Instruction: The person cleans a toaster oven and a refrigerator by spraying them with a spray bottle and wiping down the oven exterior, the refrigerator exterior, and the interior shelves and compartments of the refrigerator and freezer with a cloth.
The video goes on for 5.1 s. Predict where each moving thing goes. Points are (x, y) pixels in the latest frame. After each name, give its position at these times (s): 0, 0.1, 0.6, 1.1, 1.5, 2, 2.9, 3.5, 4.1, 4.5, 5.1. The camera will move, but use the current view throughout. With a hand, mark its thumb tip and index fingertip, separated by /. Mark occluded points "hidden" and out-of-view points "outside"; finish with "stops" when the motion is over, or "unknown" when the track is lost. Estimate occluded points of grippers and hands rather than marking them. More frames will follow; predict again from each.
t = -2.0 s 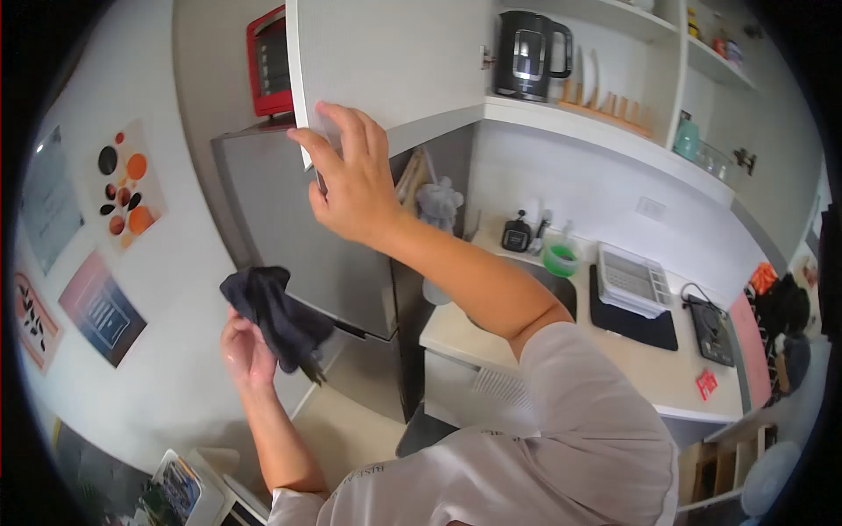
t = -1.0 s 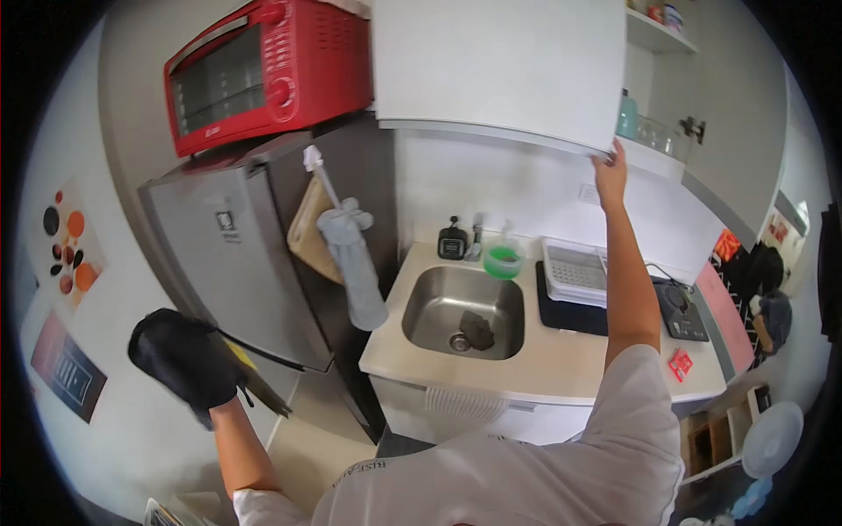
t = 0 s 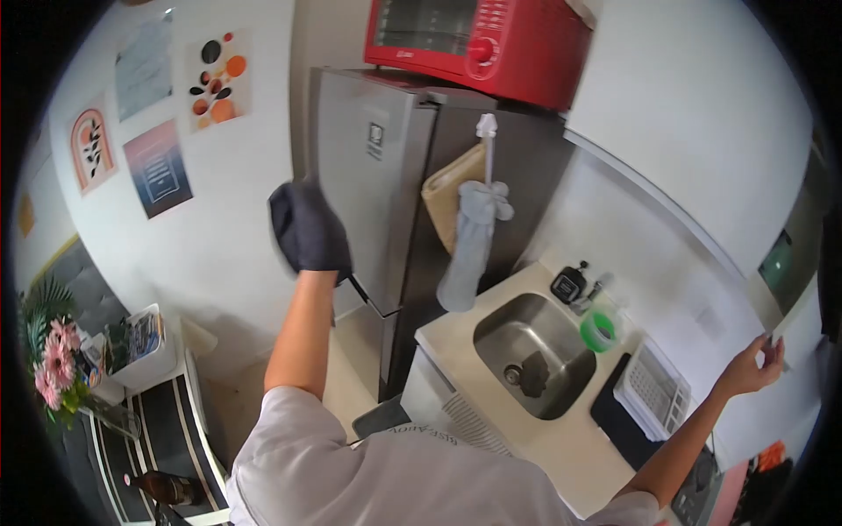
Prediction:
dark grey cloth: (311, 230) (326, 190) (392, 120) (347, 94) (326, 83) (328, 103) (334, 146) (313, 132) (360, 209) (386, 248) (318, 170)
left hand: (344, 198)/(341, 193) (361, 182)/(354, 165) (413, 130)/(418, 112) (346, 73)/(350, 65) (333, 82)/(331, 75) unknown
right hand: (765, 335)/(782, 342) (754, 319)/(776, 330) (428, 196)/(457, 169) (383, 168)/(413, 142) (383, 170)/(409, 143) (376, 170)/(410, 142) (379, 192)/(413, 161) (384, 189)/(409, 159) (366, 189)/(406, 154) (382, 218)/(412, 181) (360, 200)/(377, 170)

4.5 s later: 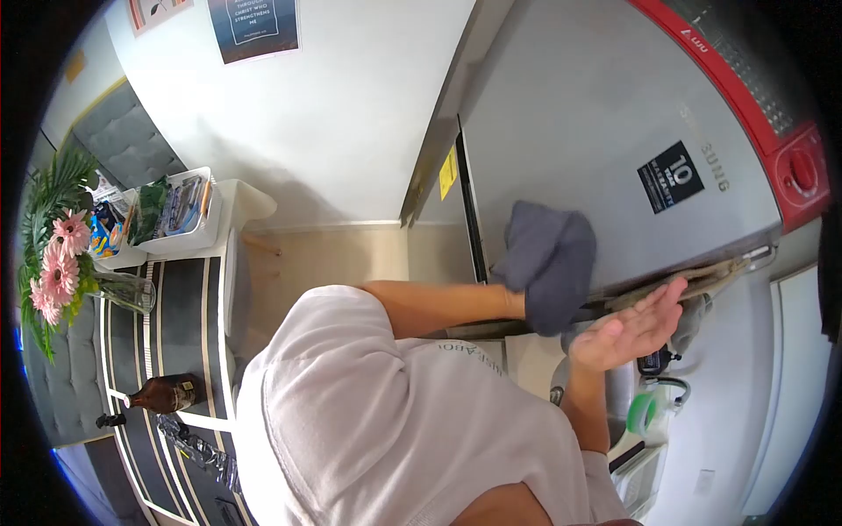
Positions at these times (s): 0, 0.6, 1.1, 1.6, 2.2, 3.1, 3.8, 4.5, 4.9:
dark grey cloth: (550, 260) (486, 78) (488, 124) (507, 294) (471, 113) (478, 317) (452, 140) (443, 258) (449, 316)
left hand: (573, 290)/(583, 266) (504, 74)/(496, 69) (514, 122)/(508, 113) (519, 300)/(518, 288) (478, 111)/(477, 110) (506, 316)/(509, 314) (456, 130)/(460, 132) (461, 237)/(465, 239) (463, 308)/(472, 310)
right hand: (620, 323)/(685, 308) (602, 256)/(661, 249) (603, 263)/(665, 261) (597, 276)/(667, 283) (576, 351)/(655, 286) (598, 280)/(624, 274) (597, 261)/(643, 251) (589, 262)/(644, 257) (578, 283)/(638, 268)

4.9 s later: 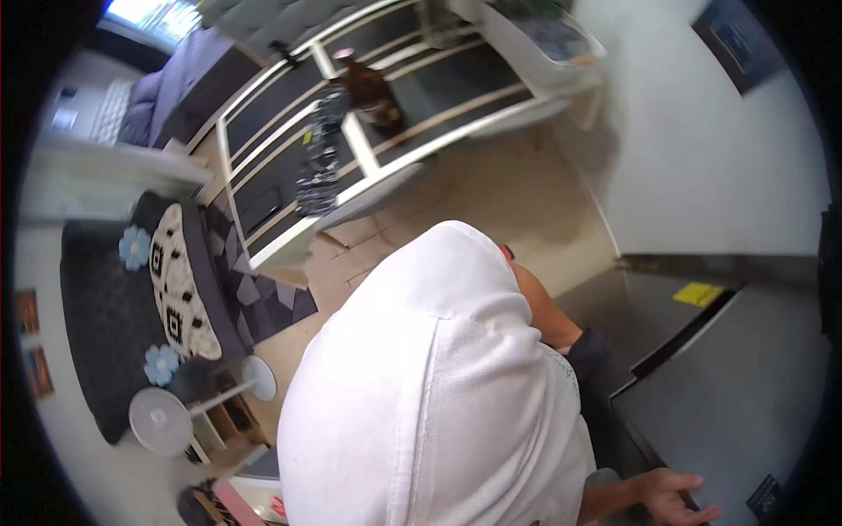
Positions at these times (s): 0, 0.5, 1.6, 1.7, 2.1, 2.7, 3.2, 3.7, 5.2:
dark grey cloth: (591, 358) (571, 331) (495, 289) (507, 299) (474, 315) (462, 304) (476, 340) (521, 390) (813, 300)
dark spray bottle: (284, 55) (284, 55) (284, 55) (284, 55) (284, 54) (246, 59) (596, 299) (714, 318) (584, 139)
left hand: (604, 369)/(601, 376) (583, 370)/(576, 383) (309, 103)/(314, 96) (277, 67)/(265, 76) (293, 41)/(271, 53) (254, 37)/(266, 31) (632, 344)/(627, 327) (743, 359)/(729, 340) (621, 140)/(610, 142)
right hand: (703, 477)/(716, 514) (683, 500)/(700, 515) (527, 272)/(515, 264) (531, 278)/(524, 272) (519, 329)/(514, 325) (497, 310)/(511, 311) (507, 357)/(508, 349) (540, 391)/(543, 384) unknown

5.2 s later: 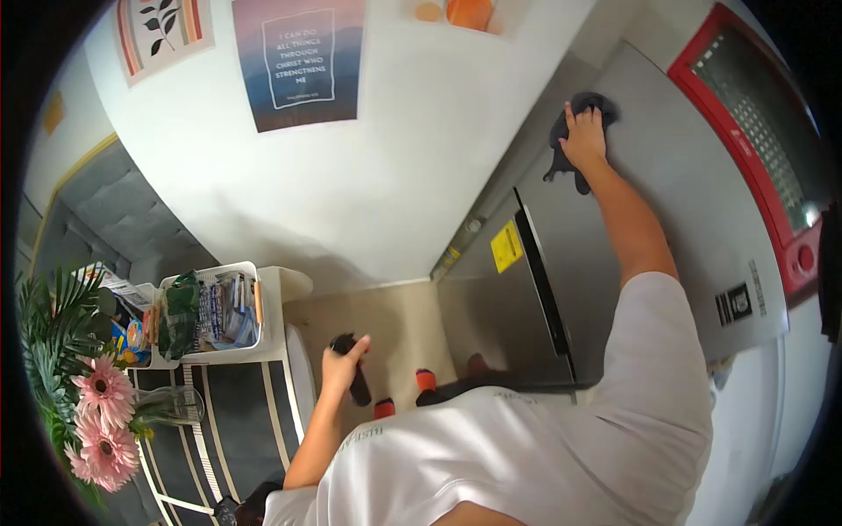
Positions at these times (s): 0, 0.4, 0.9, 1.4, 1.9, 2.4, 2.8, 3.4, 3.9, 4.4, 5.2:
dark grey cloth: (579, 131) (537, 179) (710, 172) (769, 298) (709, 136) (638, 54) hidden (788, 136) (722, 54) (799, 153) (713, 55)
dark spray bottle: (353, 371) (348, 379) (395, 351) (432, 343) (402, 323) (410, 310) (425, 279) (503, 226) (491, 175) (519, 173) (498, 170)
left hand: (366, 339)/(363, 349) (358, 349)/(356, 356) (418, 319)/(412, 323) (461, 315)/(453, 320) (417, 294)/(413, 300) (420, 283)/(415, 289) (449, 257)/(443, 262) (525, 219)/(518, 223) (511, 174)/(504, 180) (540, 178)/(534, 184) (518, 173)/(511, 178)
right hand: (563, 139)/(569, 103) (529, 191)/(528, 166) (712, 148)/(726, 141) (784, 263)/(769, 265) (706, 129)/(700, 133) (643, 55)/(643, 55) unknown

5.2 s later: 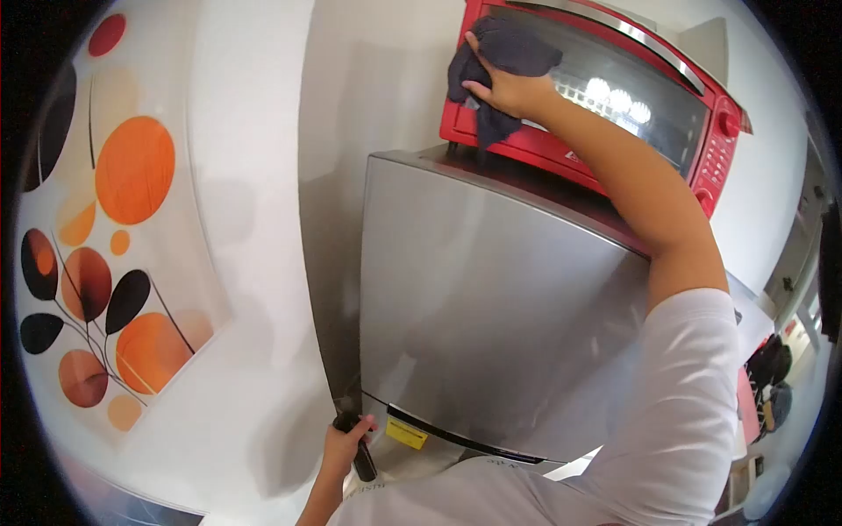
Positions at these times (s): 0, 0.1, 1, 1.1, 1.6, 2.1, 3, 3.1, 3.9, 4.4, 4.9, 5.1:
dark grey cloth: (500, 68) (514, 76) (535, 91) (560, 94) (708, 164) (705, 95) (578, 29) (622, 43) (546, 36) (583, 156) (696, 189) (726, 178)
dark spray bottle: (357, 447) (358, 446) (461, 240) (554, 127) (632, 14) (521, 23) (451, 41) (468, 45) (406, 47) (435, 44) (663, 46) (659, 49)
left hand: (370, 417)/(367, 422) (372, 417)/(368, 422) (518, 198)/(494, 200) (636, 97)/(588, 101) (644, 33)/(623, 17) outside outside outside/(494, 1) outside outside (670, 59)/(645, 36) (669, 67)/(658, 41)
right hand: (469, 78)/(467, 32) (487, 89)/(480, 43) (507, 115)/(496, 68) (526, 103)/(519, 67) (688, 164)/(702, 123) (680, 77)/(699, 53) (571, 6)/(579, 4) (615, 19)/(618, 17) (526, 28)/(520, 12) (588, 188)/(604, 183) (687, 192)/(679, 157) (719, 183)/(720, 147)

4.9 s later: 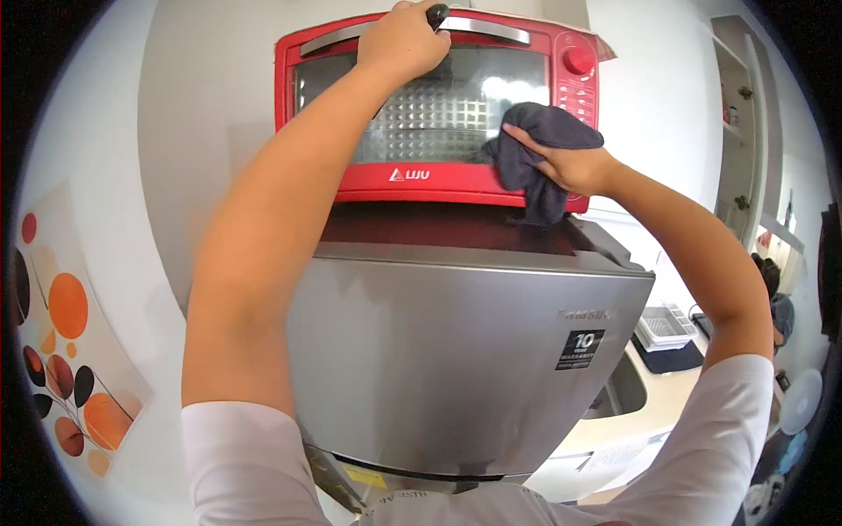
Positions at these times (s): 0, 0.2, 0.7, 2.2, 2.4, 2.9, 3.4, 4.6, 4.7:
dark grey cloth: (542, 151) (582, 121) (626, 181) (333, 235) (369, 246) stops
dark spray bottle: (433, 18) (449, 23) (439, 18) outside outside (302, 308) (298, 302) (304, 332) (312, 329)
small grey-white box: hidden hidden (445, 2) (445, 2) (445, 2) (432, 8) outside hidden hidden
left hand: (441, 28)/(414, 20) (466, 36)/(449, 15) (460, 31)/(430, 22) outside (321, 508)/(322, 480) (347, 279)/(341, 246) (341, 286)/(337, 243) (352, 300)/(341, 256) (352, 294)/(342, 246)
right hand: (540, 159)/(507, 126) (581, 130)/(564, 89) (640, 186)/(620, 149) (284, 199)/(309, 168) (368, 161)/(389, 158) (429, 3)/outside outside (725, 161)/(739, 110) (755, 225)/(776, 187)

